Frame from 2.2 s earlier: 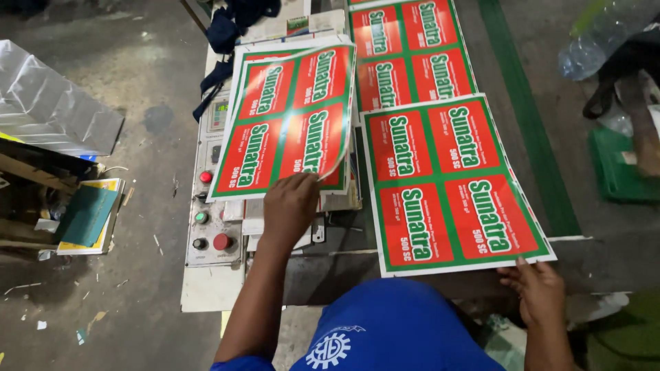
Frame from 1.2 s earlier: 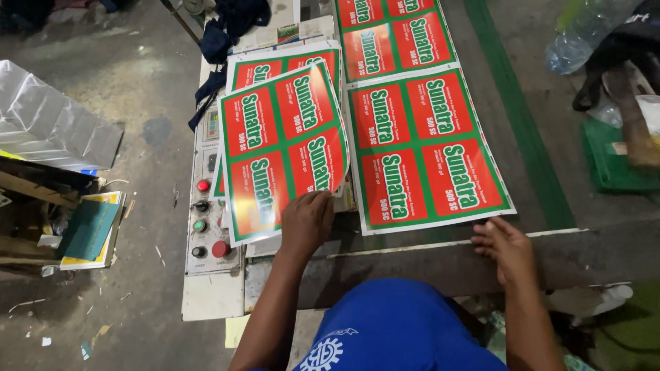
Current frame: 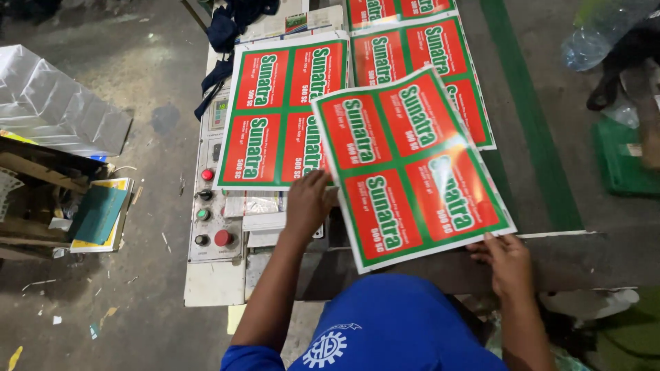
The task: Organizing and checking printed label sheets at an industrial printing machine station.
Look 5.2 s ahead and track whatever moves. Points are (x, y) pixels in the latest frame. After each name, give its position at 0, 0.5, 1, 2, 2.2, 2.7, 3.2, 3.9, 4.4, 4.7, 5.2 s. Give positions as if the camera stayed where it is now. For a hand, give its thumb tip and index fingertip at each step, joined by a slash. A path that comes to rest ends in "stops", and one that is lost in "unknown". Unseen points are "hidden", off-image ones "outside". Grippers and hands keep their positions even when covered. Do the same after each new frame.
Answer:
red and green label sheet: (404, 167) (444, 173) (449, 174) (415, 42) stops
red and green label sheet: (285, 111) (292, 115) (297, 119) (298, 143) (316, 156) (350, 170) (420, 172) (453, 177) (444, 175) (432, 165) (399, 22)
red and green label sheet: hidden hidden hidden (262, 71) (262, 71) (262, 71) (262, 71) (289, 112) (293, 136) (289, 141) (291, 150)
left hand: (337, 192)/(329, 175) (314, 194)/(313, 182) (320, 186)/(318, 185) (345, 201)/(342, 197) (383, 215)/(380, 209) (396, 234)/(393, 217) (331, 198)/(321, 173) (307, 173)/(307, 169) (326, 191)/(324, 189) (329, 192)/(328, 187) (341, 202)/(340, 197)
right hand: (487, 234)/(482, 227) (519, 251)/(514, 244) (523, 254)/(519, 247) (492, 231)/(488, 221) (447, 230)/(441, 219) (436, 227)/(432, 222) (502, 237)/(499, 229) (526, 254)/(523, 246) (515, 252)/(511, 245) (498, 243)/(496, 237) (487, 228)/(485, 218)

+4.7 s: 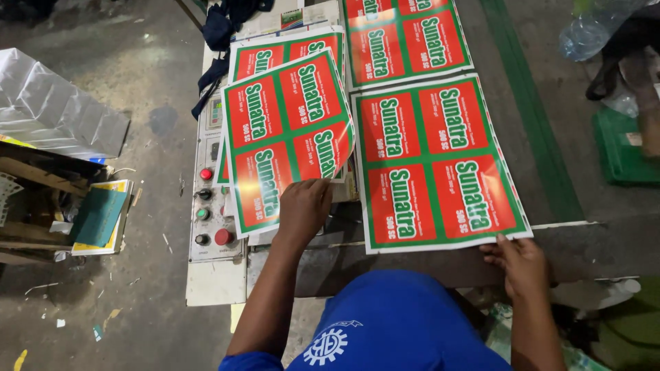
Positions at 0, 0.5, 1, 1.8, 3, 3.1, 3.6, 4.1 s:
red and green label sheet: (431, 160) (394, 15) stops
red and green label sheet: (287, 139) (288, 147) (335, 172) (423, 169) (437, 167) (430, 163) (394, 38) (394, 38)
red and green label sheet: (268, 59) (268, 59) (268, 59) (268, 59) (297, 131) (296, 132) (296, 135) (337, 167)
left hand: (329, 189)/(328, 184) (341, 200)/(340, 194) (415, 237)/(412, 221) (328, 198)/(320, 172) (331, 188)/(327, 191) (331, 187)/(326, 190) (334, 195)/(331, 194) (414, 236)/(412, 221)
right hand: (500, 237)/(497, 231) (489, 222)/(486, 212) (420, 226)/(411, 219) (509, 237)/(505, 231) (515, 248)/(510, 241) (510, 241)/(506, 235) (500, 224)/(496, 217) (422, 229)/(413, 221)

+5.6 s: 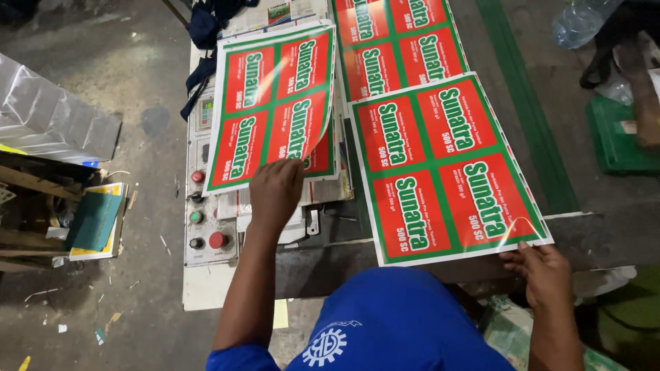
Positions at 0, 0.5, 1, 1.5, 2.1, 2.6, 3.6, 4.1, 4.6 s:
red and green label sheet: (437, 167) (431, 164) (415, 138) (368, 31) stops
red and green label sheet: (273, 105) (281, 126) (278, 130) (299, 153) (343, 167) (405, 162) (426, 169) (412, 143) (372, 32)
red and green label sheet: hidden (244, 63) (244, 63) (244, 63) (244, 63) (244, 63) (266, 115) (269, 138) (299, 155)
left hand: (302, 166)/(299, 166) (319, 176)/(315, 178) (319, 180)/(315, 182) (384, 207)/(377, 205) (377, 202)/(370, 193) (323, 191)/(313, 165) (317, 176)/(313, 177) (323, 184)/(320, 185) (387, 214)/(381, 208)
right hand: (521, 243)/(518, 236) (510, 238)/(506, 231) (494, 206)/(489, 200) (432, 217)/(426, 206) (445, 215)/(440, 208) (502, 227)/(497, 219) (514, 242)/(511, 234) (493, 210)/(489, 204) (432, 220)/(425, 210)

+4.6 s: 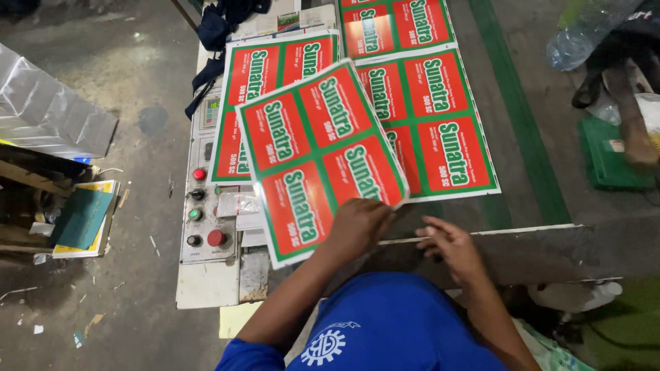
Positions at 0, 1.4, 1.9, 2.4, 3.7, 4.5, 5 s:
red and green label sheet: (319, 157) (439, 175) (436, 172) (420, 162) (373, 51) stops
red and green label sheet: (264, 79) (287, 107) (300, 109) (282, 137) (341, 176) (417, 165) (424, 175)
red and green label sheet: hidden hidden hidden (265, 63) (265, 63) (266, 109) (272, 115)
left hand: (392, 221)/(387, 215) (311, 175)/(308, 176) (321, 185)/(317, 187) (324, 191)/(321, 188) (361, 210)/(358, 200) (313, 180)/(311, 176) (311, 176)/(307, 179)
right hand: (433, 229)/(426, 220) (518, 253)/(514, 246) (513, 257)/(508, 250) (495, 242)/(492, 234) (440, 227)/(434, 223) (510, 233)/(506, 226) (514, 254)/(510, 249)

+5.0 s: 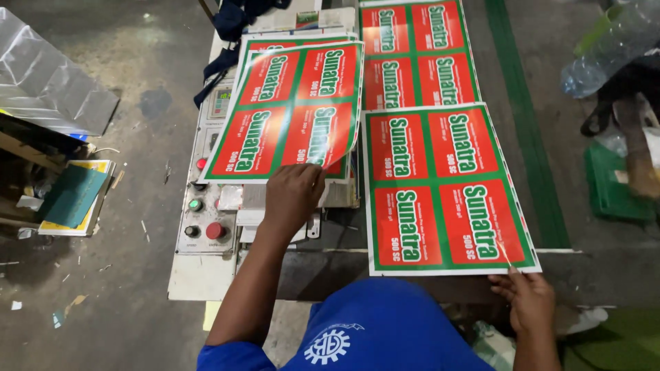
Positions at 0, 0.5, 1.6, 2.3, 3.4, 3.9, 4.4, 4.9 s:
red and green label sheet: (439, 183) (438, 173) (418, 15) stops
red and green label sheet: (290, 106) (307, 128) (342, 182) (432, 177) (452, 188) (433, 161) (432, 60) (432, 60)
red and green label sheet: hidden (282, 96) (282, 96) (282, 96) (305, 115) (304, 134) (328, 159) (349, 176)
left hand: (322, 173)/(317, 175) (328, 186)/(325, 184) (409, 249)/(408, 234) (334, 194)/(326, 170) (327, 183)/(323, 186) (327, 190)/(324, 191) (395, 231)/(392, 225) (393, 234)/(391, 219)
right hand: (513, 269)/(509, 263) (502, 255)/(498, 250) (425, 236)/(418, 231) (506, 253)/(503, 245) (510, 267)/(506, 261) (493, 231)/(489, 226) (437, 239)/(431, 226) (440, 237)/(434, 234)

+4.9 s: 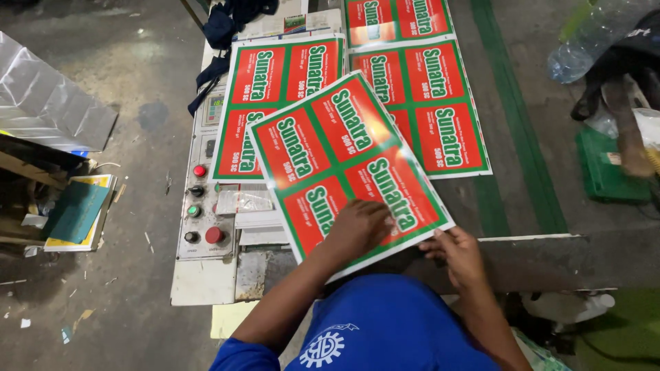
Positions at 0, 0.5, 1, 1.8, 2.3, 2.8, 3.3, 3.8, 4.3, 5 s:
red and green label sheet: (342, 173) (410, 170) (434, 179) (426, 167) (419, 142) (412, 110) (405, 91) (379, 46) stops
red and green label sheet: (266, 95) (266, 95) (288, 109) (290, 128) (284, 133) (276, 121) (281, 103) (268, 88) (303, 134) (415, 136)
left hand: (389, 230)/(387, 216) (322, 187)/(313, 168) (309, 186)/(311, 180) (316, 187)/(313, 187) (317, 192)/(315, 190) (315, 194)/(313, 191) (325, 189)/(323, 186) (338, 188)/(337, 180) (383, 206)/(376, 193) (310, 181)/(305, 163)
right hand: (438, 233)/(431, 230) (498, 244)/(495, 236) (520, 259)/(516, 253) (503, 248)/(499, 242) (488, 212)/(484, 208) (483, 178)/(480, 176) (475, 162)/(471, 160) (448, 171)/(444, 167) (411, 200)/(404, 196) (495, 212)/(492, 207)

